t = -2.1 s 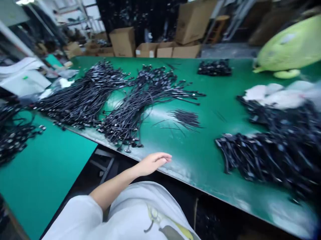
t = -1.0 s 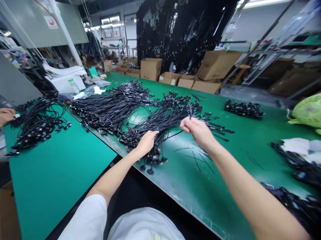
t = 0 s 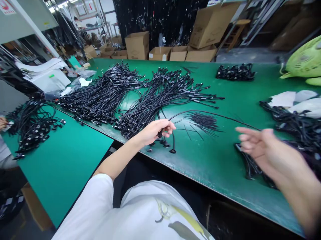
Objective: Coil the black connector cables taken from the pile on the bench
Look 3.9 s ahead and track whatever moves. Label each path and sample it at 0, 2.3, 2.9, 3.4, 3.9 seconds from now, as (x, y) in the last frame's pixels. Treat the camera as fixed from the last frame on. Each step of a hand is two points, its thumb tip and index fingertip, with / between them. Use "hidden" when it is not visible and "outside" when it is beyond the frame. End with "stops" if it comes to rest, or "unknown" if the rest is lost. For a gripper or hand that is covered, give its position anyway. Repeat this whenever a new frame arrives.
black connector cable: (206, 113) (168, 128) (176, 144) (177, 141) (178, 146)
left hand: (172, 122)/(174, 129) (150, 132)/(156, 130) (178, 148)/(176, 155) (164, 135)/(168, 148) (168, 139)/(166, 153)

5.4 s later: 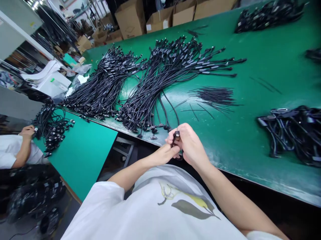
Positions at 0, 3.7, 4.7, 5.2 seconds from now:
black connector cable: (177, 141) (184, 139) (190, 119) (193, 125)
left hand: (181, 147)/(179, 153) (183, 144)/(180, 151) (188, 126)/(193, 127) (188, 131)/(196, 129)
right hand: (182, 125)/(177, 131) (218, 108)/(221, 100) (196, 129)/(196, 131) (192, 137)/(188, 133)

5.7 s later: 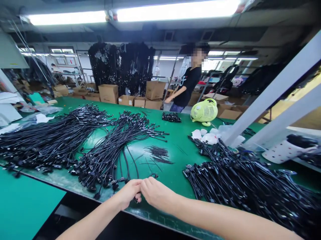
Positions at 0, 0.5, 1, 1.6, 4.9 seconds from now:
black connector cable: (145, 184) (141, 178) (142, 173) (146, 173) hidden
left hand: (149, 186)/(145, 191) (143, 169)/(142, 177) (139, 169)/(146, 188) (146, 180)/(149, 176) unknown
right hand: (147, 190)/(147, 189) (144, 176)/(144, 179) (147, 174)/(146, 180) (147, 179)/(147, 184) unknown

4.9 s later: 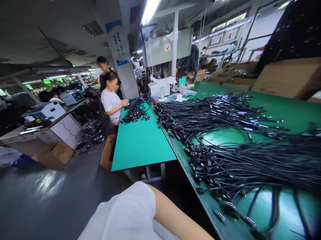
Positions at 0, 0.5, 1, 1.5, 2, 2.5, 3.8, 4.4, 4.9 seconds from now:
black connector cable: hidden hidden hidden hidden hidden hidden (270, 124) outside outside

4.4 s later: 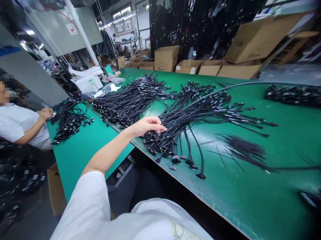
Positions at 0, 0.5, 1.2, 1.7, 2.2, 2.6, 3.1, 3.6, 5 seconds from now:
black connector cable: (226, 87) (220, 155) (211, 157) (232, 159) (230, 171) (233, 188) (220, 186) (219, 203) (235, 193)
left hand: (164, 127)/(158, 127) (216, 164)/(216, 166) (210, 143)/(212, 148) (221, 149)/(222, 168) (228, 170)/(219, 180) (231, 192)/(220, 197) (235, 192)/(219, 194) (232, 211)/(214, 212) (241, 193)/(228, 200)

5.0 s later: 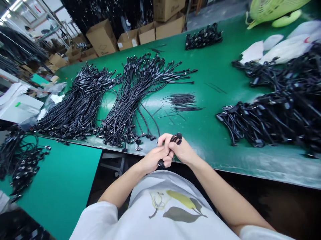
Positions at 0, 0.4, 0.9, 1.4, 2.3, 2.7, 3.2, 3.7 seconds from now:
black connector cable: (170, 148) (163, 144) (143, 141) (166, 132) (159, 147) (147, 132) (148, 142) (159, 139)
thin black twist tie: hidden hidden (164, 100) (162, 136) (152, 134) (148, 133) (152, 141) (159, 140)
left hand: (171, 146)/(171, 154) (162, 145)/(164, 151) (143, 141)/(148, 146) (162, 135)/(166, 128) (161, 143)/(165, 141) (145, 125)/(152, 126) (143, 130)/(156, 140) (157, 139)/(159, 148)
right hand: (167, 140)/(166, 149) (168, 139)/(163, 138) (167, 103)/(167, 104) (166, 140)/(164, 141) (161, 147)/(164, 147) (152, 132)/(155, 136) (155, 140)/(159, 146) (161, 136)/(165, 142)

